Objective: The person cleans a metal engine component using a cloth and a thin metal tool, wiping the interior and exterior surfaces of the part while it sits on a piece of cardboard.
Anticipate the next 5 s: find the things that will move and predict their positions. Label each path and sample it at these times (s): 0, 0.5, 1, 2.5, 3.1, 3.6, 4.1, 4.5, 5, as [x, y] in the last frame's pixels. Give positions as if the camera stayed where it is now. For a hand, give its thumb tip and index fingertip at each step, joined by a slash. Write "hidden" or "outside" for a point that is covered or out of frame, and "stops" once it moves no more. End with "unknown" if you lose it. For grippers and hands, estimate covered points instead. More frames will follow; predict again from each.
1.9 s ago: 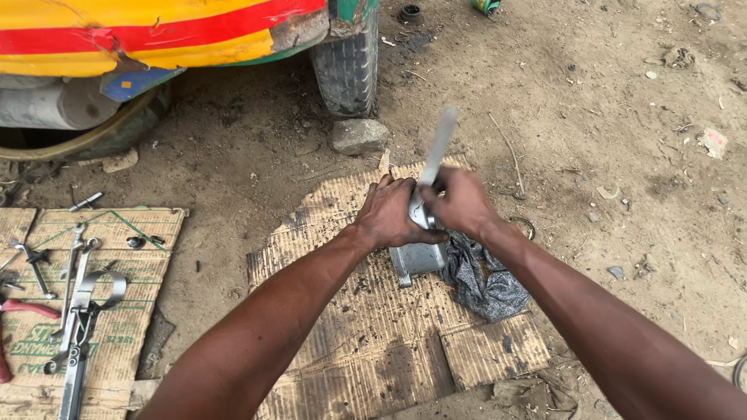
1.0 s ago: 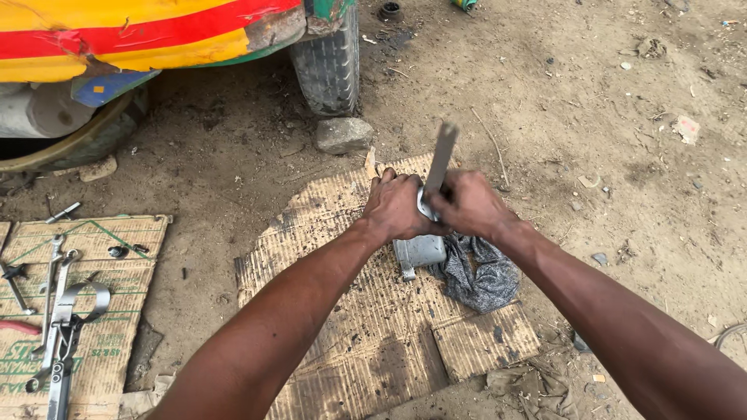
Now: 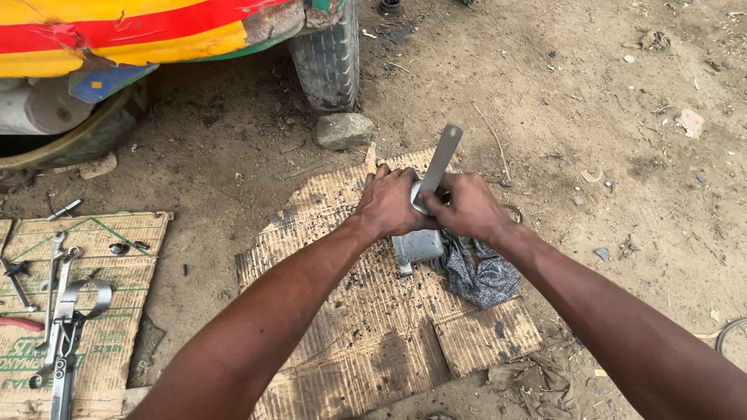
silver metal engine cover: [418, 229] [391, 231] [372, 230] [382, 231] [371, 230] [384, 212] [385, 210] [396, 212] [403, 210]
flat metal hacksaw blade: [439, 163] [430, 150] [423, 166] [475, 163] [460, 169] [484, 164] [475, 183] [473, 176] [454, 161]
left hand: [443, 234]/[414, 195] [410, 230]/[388, 176] [380, 224]/[363, 189] [355, 243]/[377, 177] [384, 247]/[384, 184] [373, 238]/[350, 177] [368, 240]/[359, 186] [386, 244]/[367, 189] [420, 249]/[388, 178]
right hand: [436, 193]/[431, 193] [405, 175]/[405, 175] [406, 192]/[405, 189] [450, 183]/[448, 184] [437, 191]/[435, 193] [453, 177]/[451, 181] [449, 191]/[446, 194] [442, 186]/[441, 191] [421, 179]/[420, 186]

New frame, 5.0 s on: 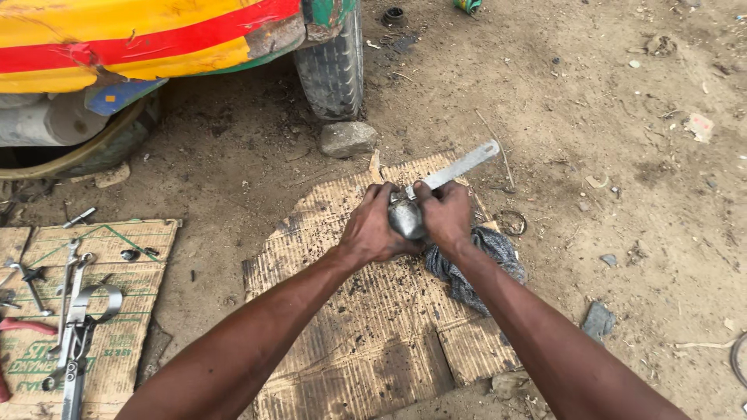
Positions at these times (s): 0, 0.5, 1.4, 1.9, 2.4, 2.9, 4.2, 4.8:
silver metal engine cover: [405, 218] [422, 219] [423, 216] [417, 213] [421, 211] [426, 207] [430, 205] [425, 208]
flat metal hacksaw blade: [455, 168] [471, 159] [472, 162] [455, 168] [458, 161] [475, 162] [471, 149] [475, 151]
left hand: [423, 257]/[390, 187] [427, 250]/[394, 191] [428, 244]/[400, 191] [428, 246]/[396, 189] [436, 238]/[401, 187] [438, 240]/[403, 185] [438, 241]/[400, 185] [424, 248]/[396, 187]
right hand: [423, 187]/[422, 194] [433, 183]/[433, 183] [432, 187]/[433, 185] [430, 195]/[430, 200] [428, 190]/[429, 197] [437, 191]/[438, 201] [442, 179]/[439, 185] [438, 186]/[432, 185]

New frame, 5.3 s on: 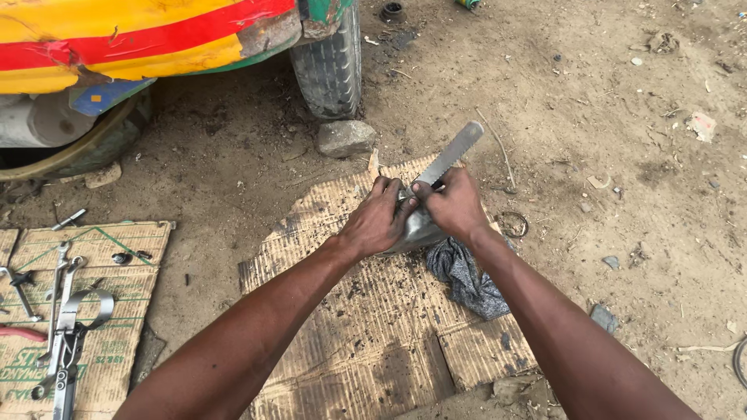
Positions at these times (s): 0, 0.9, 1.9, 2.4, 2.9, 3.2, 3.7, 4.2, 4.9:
flat metal hacksaw blade: [446, 159] [431, 151] [435, 159] [435, 163] [424, 176] [423, 176] [432, 156] [432, 160] [443, 168]
left hand: [414, 202]/[396, 187] [403, 215]/[400, 193] [398, 212]/[402, 193] [398, 209]/[403, 193] [399, 211]/[402, 197] [395, 214]/[400, 194] [399, 215]/[398, 184] stops
right hand: [419, 191]/[422, 193] [427, 199]/[422, 192] [427, 197]/[416, 185] [427, 193]/[420, 186] [427, 194]/[419, 185] [428, 196]/[418, 188] [422, 192]/[409, 182] stops

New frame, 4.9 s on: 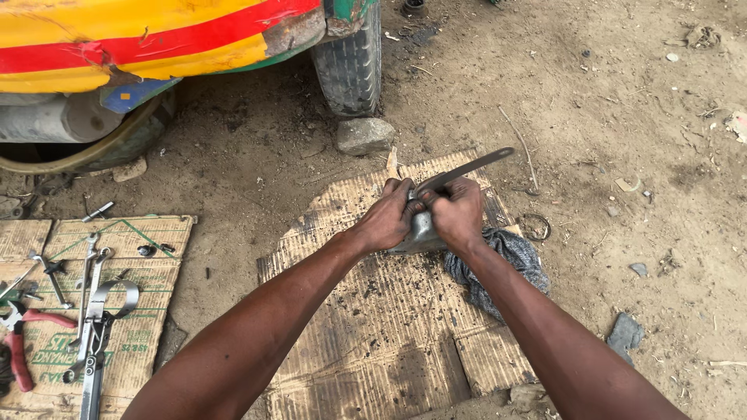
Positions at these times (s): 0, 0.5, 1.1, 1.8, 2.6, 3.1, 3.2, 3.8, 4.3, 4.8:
silver metal engine cover: [420, 229] [421, 229] [444, 225] [462, 226] [464, 240] [449, 239] stops
flat metal hacksaw blade: [462, 170] [465, 176] [466, 150] [507, 157] [546, 170] [519, 184] [526, 182] [507, 159] stops
left hand: [416, 211]/[414, 187] [421, 213]/[418, 192] [437, 205]/[438, 187] [477, 203]/[480, 182] [487, 206]/[476, 210] [464, 214]/[453, 210] [463, 214]/[452, 211] [460, 213]/[450, 211] [451, 214]/[456, 183] [466, 215]/[467, 190]
right hand: [432, 194]/[426, 188] [433, 191]/[427, 184] [459, 185]/[444, 178] [488, 189]/[478, 183] [512, 199]/[513, 196] [489, 201]/[488, 195] [490, 197]/[489, 192] [488, 190]/[482, 186] [487, 195]/[482, 187] [482, 193]/[481, 189]

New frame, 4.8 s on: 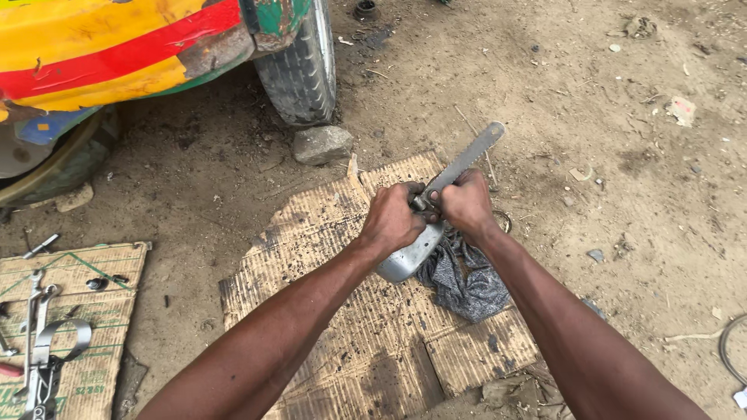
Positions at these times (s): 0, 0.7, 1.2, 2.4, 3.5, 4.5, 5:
silver metal engine cover: [411, 247] [409, 245] [408, 243] [402, 247] [407, 243] [394, 240] [394, 242]
flat metal hacksaw blade: [461, 163] [442, 188] [470, 169] [459, 179] [448, 179] [467, 169] [465, 174]
left hand: [423, 219]/[423, 194] [406, 219]/[416, 190] [421, 214]/[418, 188] [423, 223]/[412, 194] [423, 215]/[419, 186] [417, 216]/[417, 206] [417, 218]/[415, 204]

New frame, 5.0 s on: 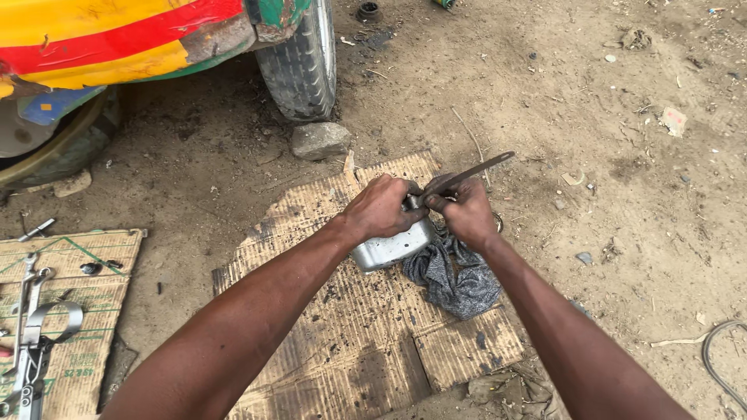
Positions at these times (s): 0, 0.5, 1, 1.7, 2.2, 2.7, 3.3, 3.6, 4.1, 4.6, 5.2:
silver metal engine cover: [393, 239] [393, 238] [392, 238] [380, 238] [375, 243] [372, 243] stops
flat metal hacksaw blade: [466, 175] [464, 183] [469, 175] [454, 187] [449, 185] [442, 174] [436, 171] [425, 177] [398, 202] [416, 214] [438, 229]
left hand: [416, 216]/[416, 203] [415, 215]/[417, 197] [409, 218]/[410, 196] [394, 219]/[392, 208] [395, 234]/[403, 189] [390, 224]/[400, 191] [386, 232]/[399, 190] [388, 231]/[399, 187] [389, 230]/[404, 209] [386, 228]/[395, 186] [391, 233]/[409, 197]
right hand: [430, 199]/[428, 194] [432, 197]/[426, 196] [440, 203]/[440, 200] [430, 202]/[427, 203] [425, 198]/[422, 199] [412, 191]/[425, 183] [411, 194]/[408, 187] [411, 197]/[409, 191] [401, 203]/[394, 193] [432, 196]/[420, 193] [437, 214]/[424, 191]

